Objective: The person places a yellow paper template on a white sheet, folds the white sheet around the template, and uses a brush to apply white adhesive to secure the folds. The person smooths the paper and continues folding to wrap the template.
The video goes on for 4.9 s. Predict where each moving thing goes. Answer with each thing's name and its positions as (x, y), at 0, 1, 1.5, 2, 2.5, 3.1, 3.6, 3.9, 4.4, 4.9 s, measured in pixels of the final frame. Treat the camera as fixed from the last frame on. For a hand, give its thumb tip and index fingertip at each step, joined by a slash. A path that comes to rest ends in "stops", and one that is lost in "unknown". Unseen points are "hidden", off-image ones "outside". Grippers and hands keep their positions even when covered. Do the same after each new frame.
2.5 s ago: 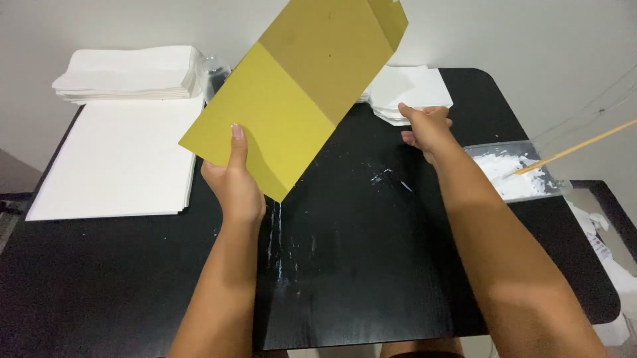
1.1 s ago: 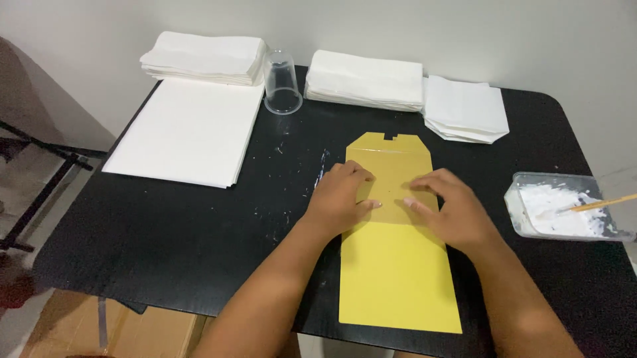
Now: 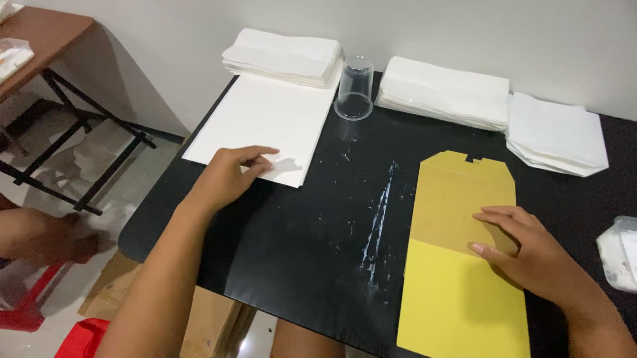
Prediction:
white paper sheet: (264, 124) (256, 123) (257, 125) (251, 118) (246, 115) (250, 115) (237, 113) (222, 112) (123, 117) (116, 311)
left hand: (268, 168)/(277, 153) (249, 167)/(263, 148) (250, 172)/(262, 149) (217, 160)/(242, 132) (215, 155)/(241, 135) (217, 156)/(242, 138) (189, 161)/(221, 123) (177, 142)/(192, 115) (47, 148)/(43, 128) (112, 320)/(105, 335)
right hand: (477, 250)/(475, 217) (308, 90)/(302, 65) (320, 92)/(309, 62) (328, 66)/(320, 61) (314, 83)/(315, 65) (323, 86)/(314, 70) (325, 70)/(320, 74) (326, 69)/(322, 72) (293, 84)/(295, 64) (400, 231)/(392, 201)

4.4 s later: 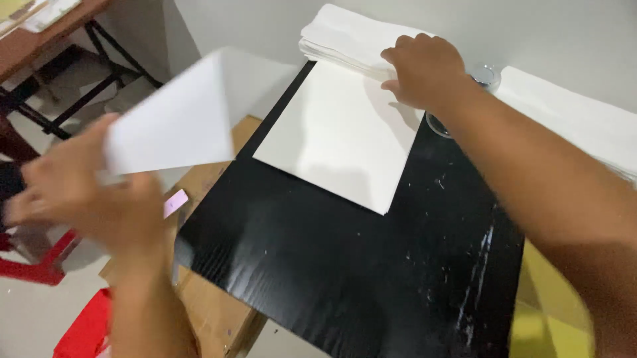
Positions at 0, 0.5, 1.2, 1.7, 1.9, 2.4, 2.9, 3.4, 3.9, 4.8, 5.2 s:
yellow paper template: (549, 308) (549, 308) (549, 308) (549, 308) (549, 308) (549, 308) (549, 308) (549, 308) (549, 308) (518, 322) outside
white paper sheet: (204, 109) (161, 315) outside outside outside outside outside outside (607, 189) (536, 155) (532, 143)
left hand: (116, 142)/(114, 116) (156, 328)/(146, 339) outside unknown
right hand: (386, 84)/(390, 59) (566, 330)/(560, 288) outside outside outside outside outside outside outside (616, 266)/(621, 260) outside

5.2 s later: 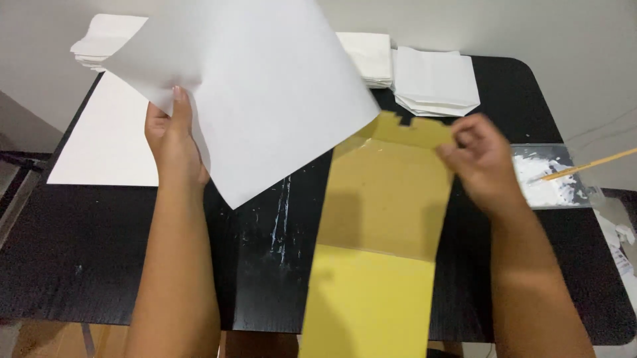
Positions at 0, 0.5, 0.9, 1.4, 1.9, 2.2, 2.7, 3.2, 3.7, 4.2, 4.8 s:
yellow paper template: (376, 249) (541, 235) (477, 257) (495, 258) (420, 265) (380, 251) (371, 253) (369, 258) (366, 252) (363, 243) (363, 241)
white paper sheet: (254, 85) (348, 113) (372, 138) (379, 148) (337, 183) (323, 181) (351, 139) (381, 141) (367, 140) (365, 134) (371, 132)
left hand: (180, 84)/(179, 74) (232, 110)/(237, 106) (273, 127)/(282, 121) (309, 157)/(293, 129) (309, 160)/(302, 136) (307, 159)/(293, 131) (305, 161)/(279, 109) (383, 245)/(389, 184) (368, 205)/(355, 157) (362, 191)/(347, 139) (363, 194)/(358, 146)
right hand: (444, 147)/(451, 132) (569, 112)/(561, 109) (538, 128)/(554, 102) (570, 127)/(586, 107) (456, 150)/(463, 129) (423, 157)/(425, 140) (415, 166)/(409, 149) (424, 166)/(413, 151) (422, 165)/(416, 146) (418, 177)/(410, 153) (419, 178)/(413, 150)

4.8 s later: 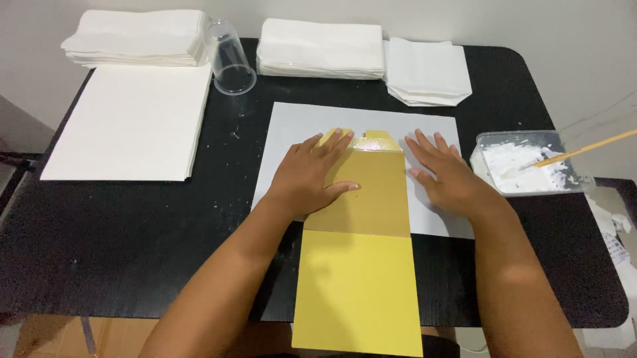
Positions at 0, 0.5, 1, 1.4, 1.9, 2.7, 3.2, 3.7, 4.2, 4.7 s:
left hand: (356, 185)/(350, 137) (356, 177)/(347, 133) (354, 172)/(343, 133) (331, 183)/(322, 132) (337, 187)/(328, 136) (342, 185)/(331, 139) (342, 185)/(333, 141) (344, 183)/(335, 144) (341, 182)/(334, 143) (368, 195)/(363, 152)
right hand: (412, 168)/(406, 140) (407, 169)/(401, 144) (396, 175)/(401, 143) (397, 179)/(400, 141) (398, 177)/(404, 138) (394, 182)/(404, 139) (396, 179)/(404, 138) (395, 181)/(404, 138) (395, 181)/(406, 138) (415, 154)/(428, 128)

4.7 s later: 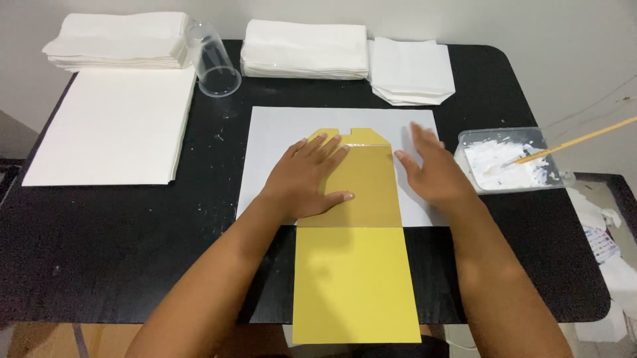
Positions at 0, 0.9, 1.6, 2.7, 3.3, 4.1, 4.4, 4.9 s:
white paper sheet: (343, 121) (338, 121) (327, 121) (324, 120) (328, 120) (354, 156) stops
left hand: (351, 195)/(347, 152) (350, 197)/(349, 151) (350, 196)/(341, 133) (346, 178)/(352, 151) (348, 185)/(354, 160) (339, 172)/(346, 143) (315, 154)/(307, 125) (305, 159)/(294, 126)
right hand: (399, 154)/(413, 128) (410, 149)/(427, 129) (374, 158)/(382, 119) (356, 174)/(348, 152) (364, 169)/(357, 156) (354, 311)/(349, 273) (363, 337)/(353, 272) (347, 326)/(364, 256)

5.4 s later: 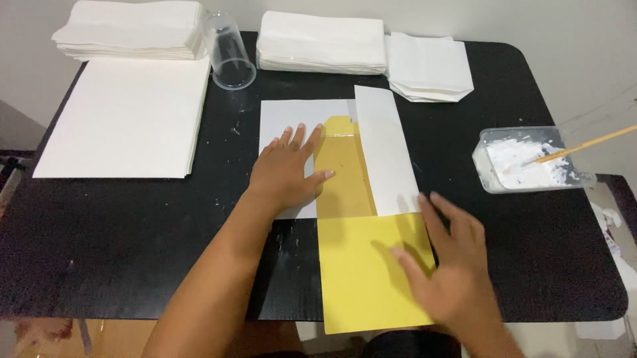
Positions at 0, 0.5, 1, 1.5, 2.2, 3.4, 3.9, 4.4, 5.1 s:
yellow paper template: (369, 217) (369, 219) (365, 220) (381, 251) (382, 252) stops
white paper sheet: (372, 152) (370, 153) (360, 125) (351, 136) (360, 138) (382, 182) (388, 180) (380, 175) (381, 177)
left hand: (332, 171)/(320, 125) (331, 173)/(322, 120) (409, 170)/(412, 141) (428, 183)/(424, 138) (428, 193)/(435, 151) (401, 263)/(402, 218) (393, 260)/(402, 221) (395, 266)/(392, 237) (253, 225)/(256, 233)
right hand: (398, 250)/(420, 201) (388, 244)/(405, 207) (382, 244)/(403, 207) (400, 280)/(421, 238) (404, 279)/(422, 241) (404, 276)/(422, 239) (413, 264)/(427, 241) (391, 187)/(394, 163) (393, 191)/(396, 164)

